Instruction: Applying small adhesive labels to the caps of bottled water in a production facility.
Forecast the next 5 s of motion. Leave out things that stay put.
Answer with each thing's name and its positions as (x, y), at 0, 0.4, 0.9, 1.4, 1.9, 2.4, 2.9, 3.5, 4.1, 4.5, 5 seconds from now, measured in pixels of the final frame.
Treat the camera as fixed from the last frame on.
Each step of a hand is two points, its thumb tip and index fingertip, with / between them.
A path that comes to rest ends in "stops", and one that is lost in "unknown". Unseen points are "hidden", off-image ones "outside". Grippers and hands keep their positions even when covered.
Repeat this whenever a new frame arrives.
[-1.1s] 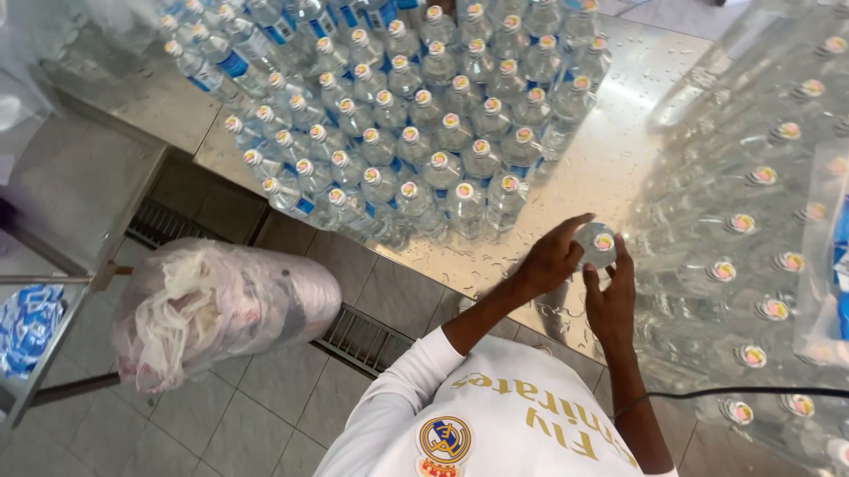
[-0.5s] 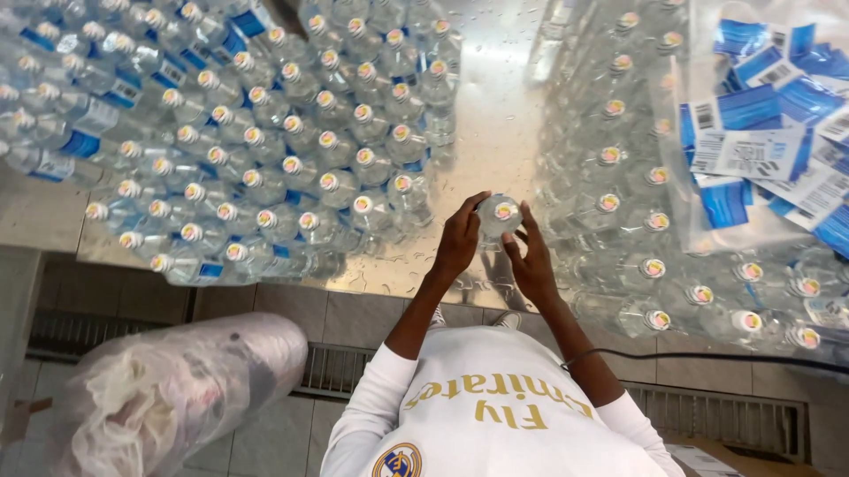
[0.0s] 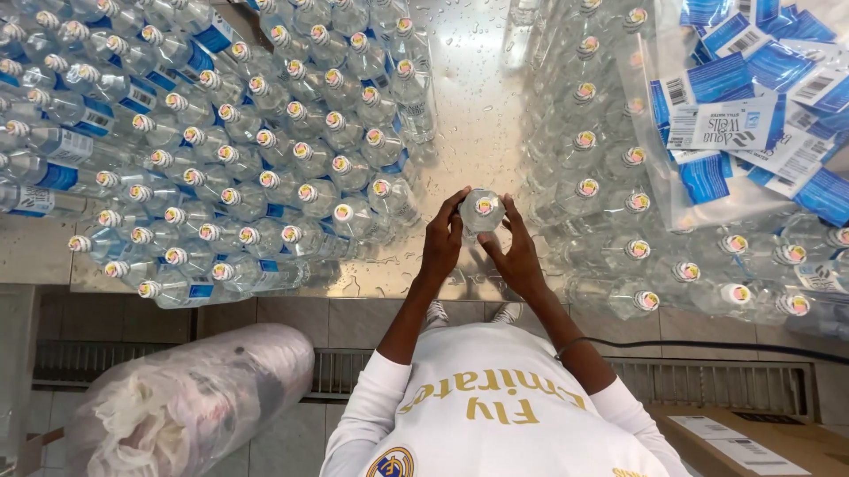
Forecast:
clear capped water bottle: (482, 212) (480, 212) (480, 214) (477, 215) (479, 217) (436, 141) (413, 128) stops
clear capped water bottle: (570, 196) (570, 196) (570, 196) (570, 196) (570, 196) (570, 196) (577, 202) (495, 228) (508, 230) stops
blue and white label sleeve: (723, 125) (723, 125) (723, 125) (723, 125) (723, 125) (723, 125) (723, 125) (723, 125) (709, 127) (753, 97) (720, 136)
left hand: (456, 216)/(468, 189) (455, 216)/(455, 200) (461, 240)/(457, 224) (454, 220)/(450, 208) (445, 214)/(451, 212) (453, 261)/(446, 237) (466, 275)/(468, 262) (508, 259)/(479, 213) (490, 266)/(464, 235) (465, 251)/(439, 217) (518, 244)/(495, 189)
right hand: (477, 236)/(507, 194) (474, 234)/(508, 192) (472, 242)/(507, 192) (474, 237)/(501, 192) (472, 241)/(493, 204) (429, 176)/(454, 140) (557, 178)/(581, 178) (507, 221)/(514, 202) (699, 134)/(697, 108) (761, 96)/(774, 103) (733, 133)/(739, 132)

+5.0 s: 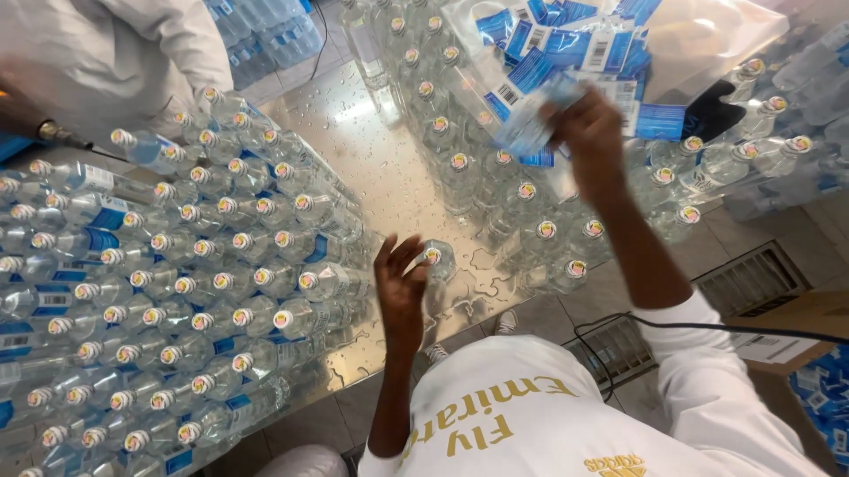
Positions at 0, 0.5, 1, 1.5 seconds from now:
blue and white label sleeve: (539, 115) (434, 236) (424, 278) (437, 287)
left hand: (427, 275)/(391, 235) (413, 259)/(408, 241) (400, 259)/(414, 269) (394, 255)/(418, 290)
right hand: (542, 111)/(548, 108) (439, 227)/(453, 205) (430, 260)/(434, 260) (431, 279)/(437, 268)

